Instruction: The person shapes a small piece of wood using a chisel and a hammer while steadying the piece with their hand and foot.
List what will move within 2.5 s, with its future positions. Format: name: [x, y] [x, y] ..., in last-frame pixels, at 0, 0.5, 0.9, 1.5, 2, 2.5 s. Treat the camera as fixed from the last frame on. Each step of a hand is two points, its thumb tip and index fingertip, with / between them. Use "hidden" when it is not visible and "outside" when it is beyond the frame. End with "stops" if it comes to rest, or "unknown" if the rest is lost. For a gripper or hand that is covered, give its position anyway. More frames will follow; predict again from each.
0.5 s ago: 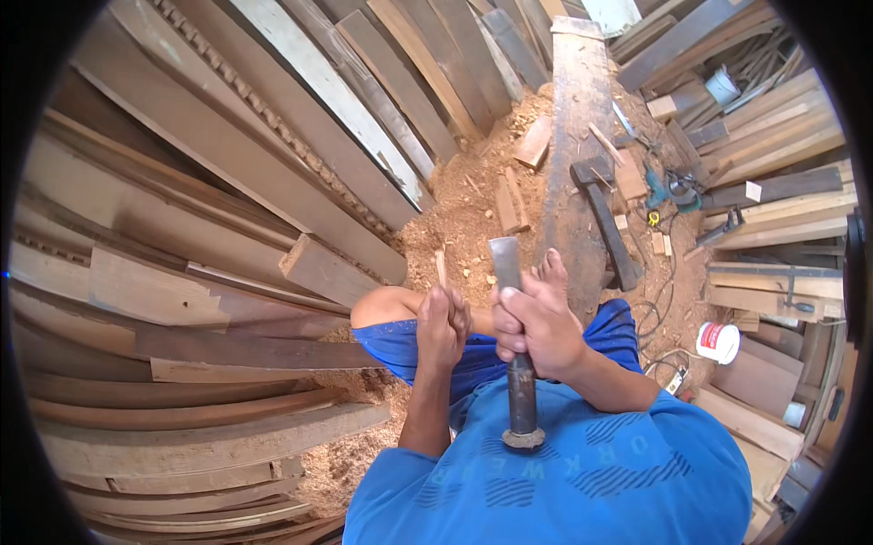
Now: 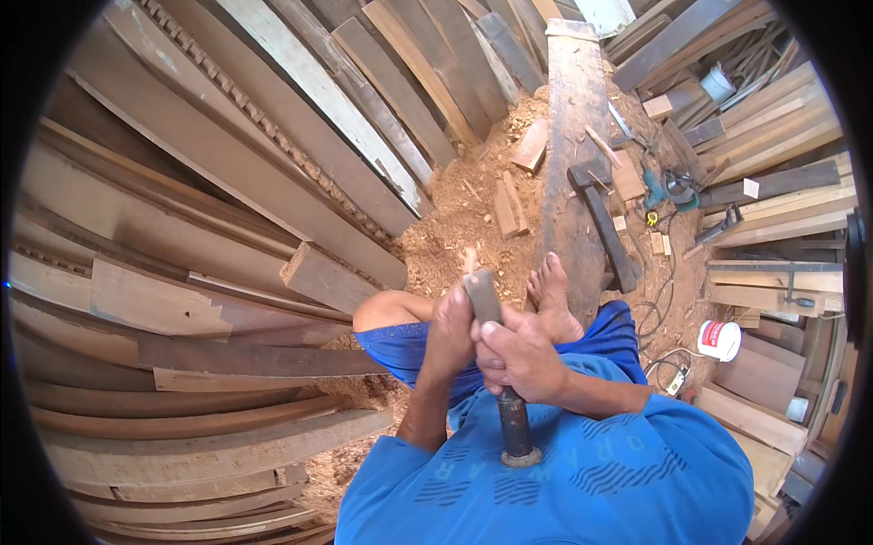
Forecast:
metal chisel with dark handle: [502, 368] [528, 279] [540, 297] [553, 306] [530, 280] [489, 372]
small thin wooden stick: [468, 268] [417, 285] [464, 279] [467, 282] [470, 264] [452, 270]
left hand: [456, 289]/[479, 303] [401, 295]/[434, 300] [464, 308]/[484, 291] [462, 287]/[481, 286] [470, 277]/[486, 282] [442, 285]/[464, 290]
right hand: [483, 331]/[476, 339] [528, 285]/[520, 240] [519, 317]/[498, 280] [539, 299]/[525, 277] [528, 261]/[513, 253] [472, 346]/[464, 354]

